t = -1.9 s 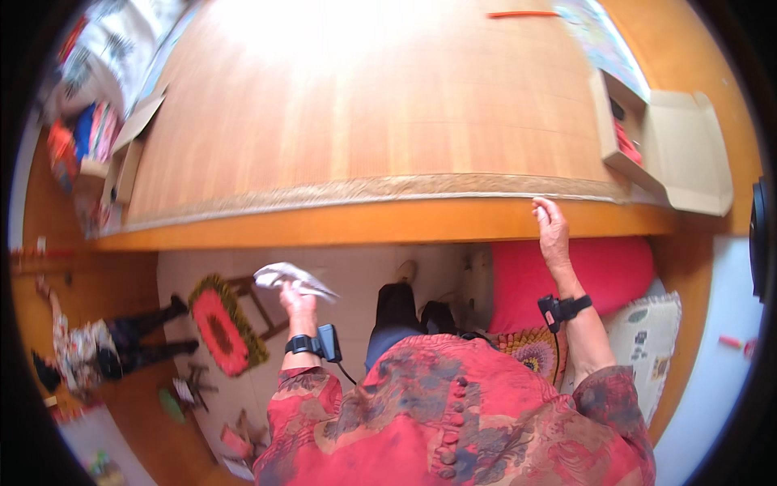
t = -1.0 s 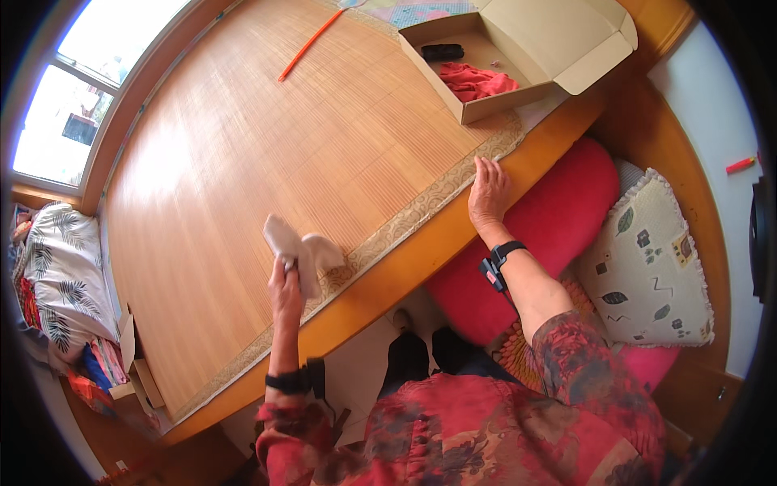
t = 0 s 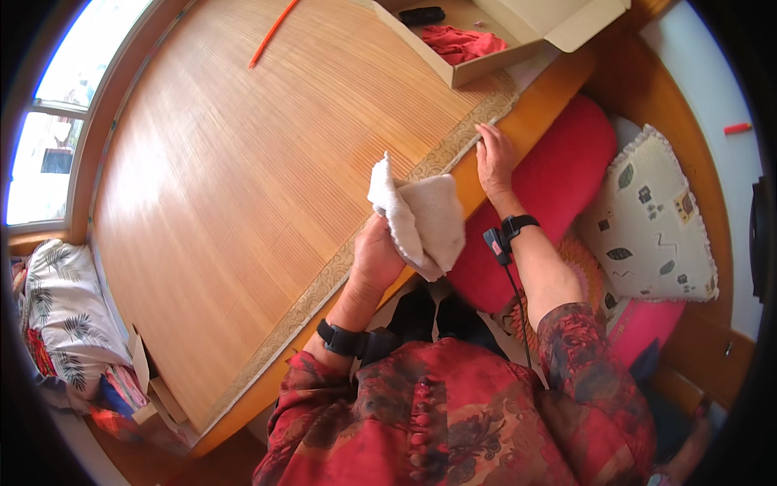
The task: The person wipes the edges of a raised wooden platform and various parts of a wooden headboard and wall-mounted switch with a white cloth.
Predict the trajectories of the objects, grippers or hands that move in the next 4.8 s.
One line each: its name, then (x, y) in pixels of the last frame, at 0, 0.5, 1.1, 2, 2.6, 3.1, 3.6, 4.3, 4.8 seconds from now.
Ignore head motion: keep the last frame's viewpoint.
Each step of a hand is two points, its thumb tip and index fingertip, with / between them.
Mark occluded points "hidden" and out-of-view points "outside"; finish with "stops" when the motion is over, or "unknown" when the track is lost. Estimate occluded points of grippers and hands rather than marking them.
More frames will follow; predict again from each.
white cloth: (419, 219) (495, 233) (493, 301) (551, 346) outside hidden hidden hidden hidden
left hand: (382, 211)/(399, 202) (474, 248)/(487, 220) (474, 277)/(485, 268) (565, 313)/(569, 313) unknown
right hand: (481, 140)/(479, 126) (477, 260)/(485, 232) (511, 307)/(500, 295) (631, 375)/(640, 358) unknown

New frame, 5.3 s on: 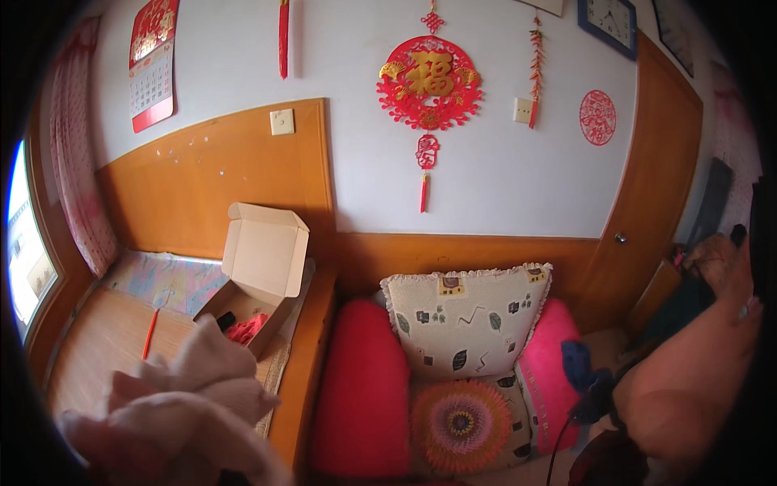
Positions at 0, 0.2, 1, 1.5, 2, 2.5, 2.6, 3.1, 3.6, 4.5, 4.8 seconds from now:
white cloth: (200, 383) (327, 417) (456, 427) (413, 445) (395, 459) (397, 457) (393, 454) (298, 416) (286, 467) outside (284, 477)
left hand: (194, 465)/(187, 406) (312, 409)/(312, 392) (438, 422)/(443, 409) (389, 429)/(407, 427) (384, 455)/(390, 445) outside outside outside outside outside outside
right hand: (594, 372)/(613, 319) (461, 410)/(458, 376) (474, 428)/(466, 415) (456, 424)/(452, 415) (408, 450)/(385, 451) (397, 446)/(388, 443) (392, 443)/(385, 440) (305, 423)/(295, 405) (298, 481)/(286, 475) outside (298, 484)/(284, 483)

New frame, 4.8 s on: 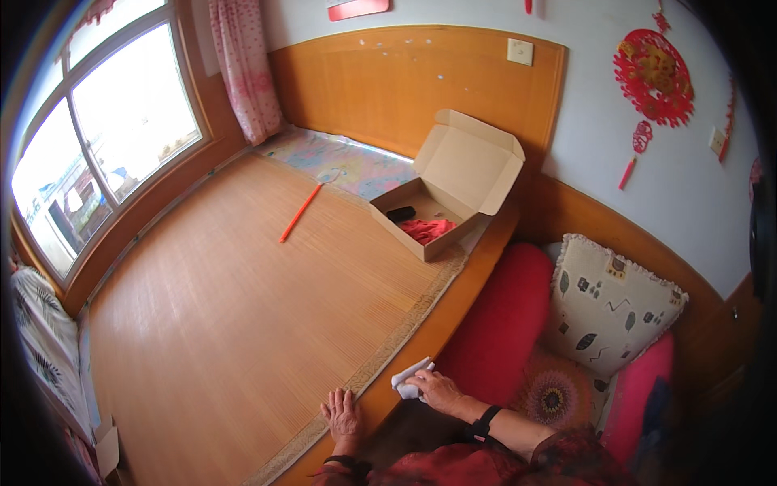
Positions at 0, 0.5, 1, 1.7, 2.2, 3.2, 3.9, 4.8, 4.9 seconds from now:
white cloth: (410, 379) (397, 380) (454, 307) (397, 392) (437, 387) (480, 354) (457, 313) (510, 300) (516, 300)
left hand: (359, 406)/(349, 393) (354, 410)/(343, 396) (356, 415)/(345, 400) (359, 410)/(348, 396) (358, 406)/(347, 393) (373, 372)/(364, 354) (421, 326)/(412, 314) stops
right hand: (418, 391)/(407, 384) (409, 395)/(399, 389) (455, 319)/(454, 316) (408, 407)/(400, 402) (444, 388)/(433, 374) (494, 337)/(487, 341) (459, 315)/(462, 297) (526, 289)/(524, 288) (533, 288)/(529, 288)

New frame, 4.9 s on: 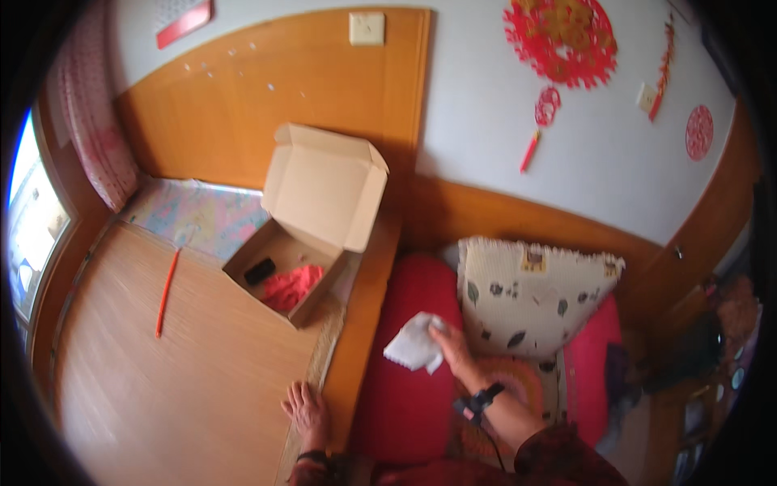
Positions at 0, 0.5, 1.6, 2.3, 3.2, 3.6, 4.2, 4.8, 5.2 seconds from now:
white cloth: (416, 343) (484, 347) (452, 269) (443, 41) (423, 116) (384, 8) (427, 21) (398, 57) (370, 55)
left hand: (318, 397)/(302, 384) (316, 398)/(301, 385) (356, 348)/(345, 332) (368, 335)/(342, 319) (371, 336)/(345, 319) stops
right hand: (432, 326)/(429, 322) (507, 332)/(499, 324) (475, 247)/(465, 242) (443, 25)/(452, 20) (405, 127)/(399, 124) (369, 12)/(358, 8) (410, 26)/(404, 23) (383, 59)/(381, 56) (351, 58)/(350, 54)

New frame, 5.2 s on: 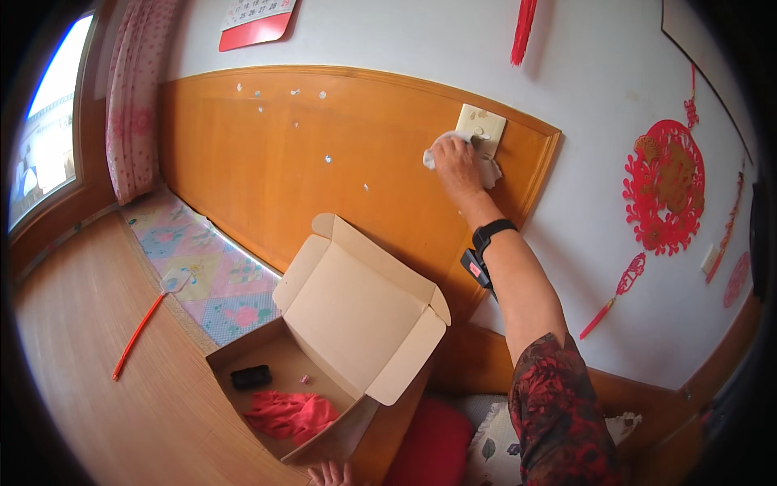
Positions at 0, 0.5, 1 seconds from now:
white cloth: (461, 159) (446, 225) (519, 249)
right hand: (437, 156)/(438, 150) (430, 239)/(418, 231) (505, 255)/(499, 247)

